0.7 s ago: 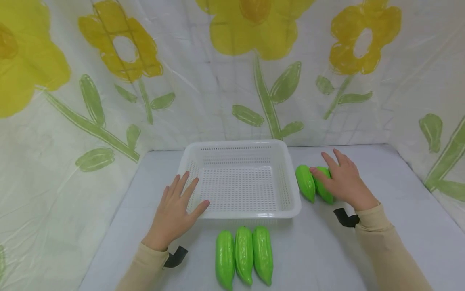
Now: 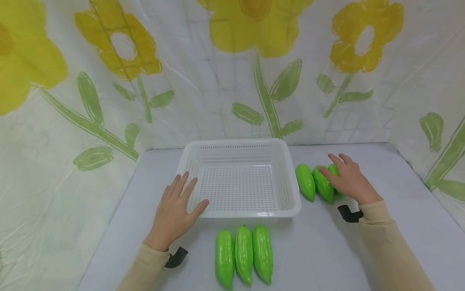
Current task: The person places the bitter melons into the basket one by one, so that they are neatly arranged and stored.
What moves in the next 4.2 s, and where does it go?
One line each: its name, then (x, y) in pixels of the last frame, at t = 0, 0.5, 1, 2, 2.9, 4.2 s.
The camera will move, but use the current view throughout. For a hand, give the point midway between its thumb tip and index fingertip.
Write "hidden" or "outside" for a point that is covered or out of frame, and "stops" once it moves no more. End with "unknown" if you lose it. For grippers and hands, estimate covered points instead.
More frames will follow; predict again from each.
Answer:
green bitter melon: (336, 179) (336, 179) (338, 180) (340, 180) (340, 171) (311, 176)
right hand: (322, 161) (329, 165) (331, 168) (335, 168) (334, 158) (306, 161)

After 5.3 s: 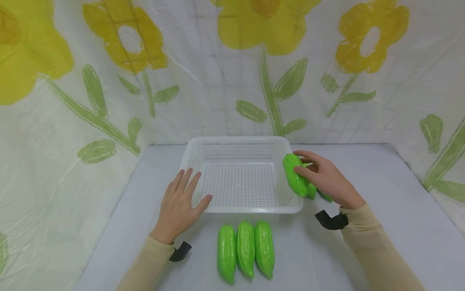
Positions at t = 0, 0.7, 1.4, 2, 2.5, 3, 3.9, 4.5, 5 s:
green bitter melon: (296, 175) (276, 170) (258, 165) (242, 165) (232, 168) (222, 170) (207, 174) (204, 176) (203, 178)
right hand: (291, 160) (270, 157) (251, 152) (235, 154) (224, 157) (214, 160) (200, 164) stops

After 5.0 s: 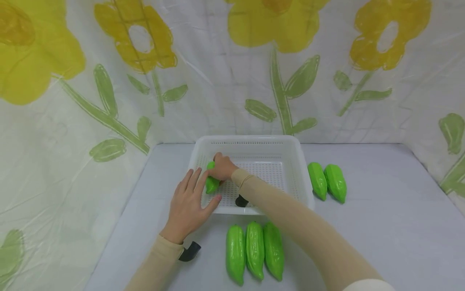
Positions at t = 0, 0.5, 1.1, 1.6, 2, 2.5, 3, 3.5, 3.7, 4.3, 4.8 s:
right hand: (207, 167) (208, 165) (208, 166) (208, 163) (206, 155) (205, 153) (207, 152) (214, 152) (218, 152) (229, 155) (235, 155)

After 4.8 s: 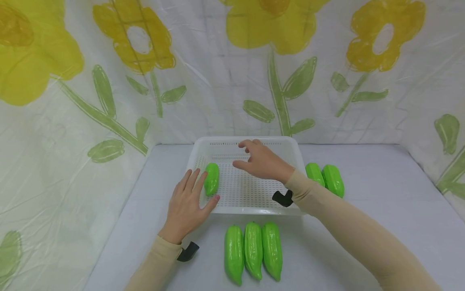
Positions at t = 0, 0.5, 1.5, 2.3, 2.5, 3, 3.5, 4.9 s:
right hand: (233, 155) (245, 153) (273, 156) (303, 153) (312, 152) (330, 152) (330, 161) (325, 170)

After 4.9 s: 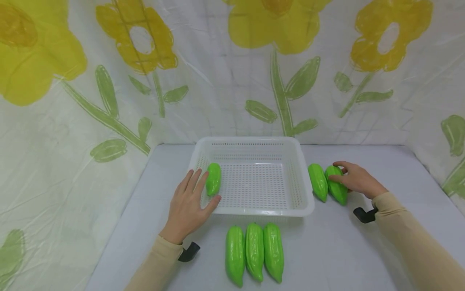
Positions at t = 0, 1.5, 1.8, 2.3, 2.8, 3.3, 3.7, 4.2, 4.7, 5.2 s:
green bitter melon: (336, 184) (343, 169) (344, 165) (330, 165) (310, 165) (292, 166) (279, 167) (268, 169) (256, 168) (246, 171)
right hand: (328, 171) (335, 153) (336, 150) (322, 150) (303, 150) (286, 152) (273, 152) (262, 154) (250, 155) (238, 157)

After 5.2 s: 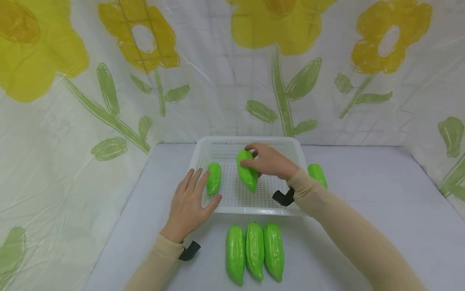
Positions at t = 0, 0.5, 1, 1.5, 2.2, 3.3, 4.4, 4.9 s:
green bitter melon: (248, 171) (235, 173) (226, 175) (223, 174) (227, 175) (227, 179) stops
right hand: (239, 157) (226, 160) (218, 162) (216, 162) (221, 164) (222, 168) (220, 154) (222, 156)

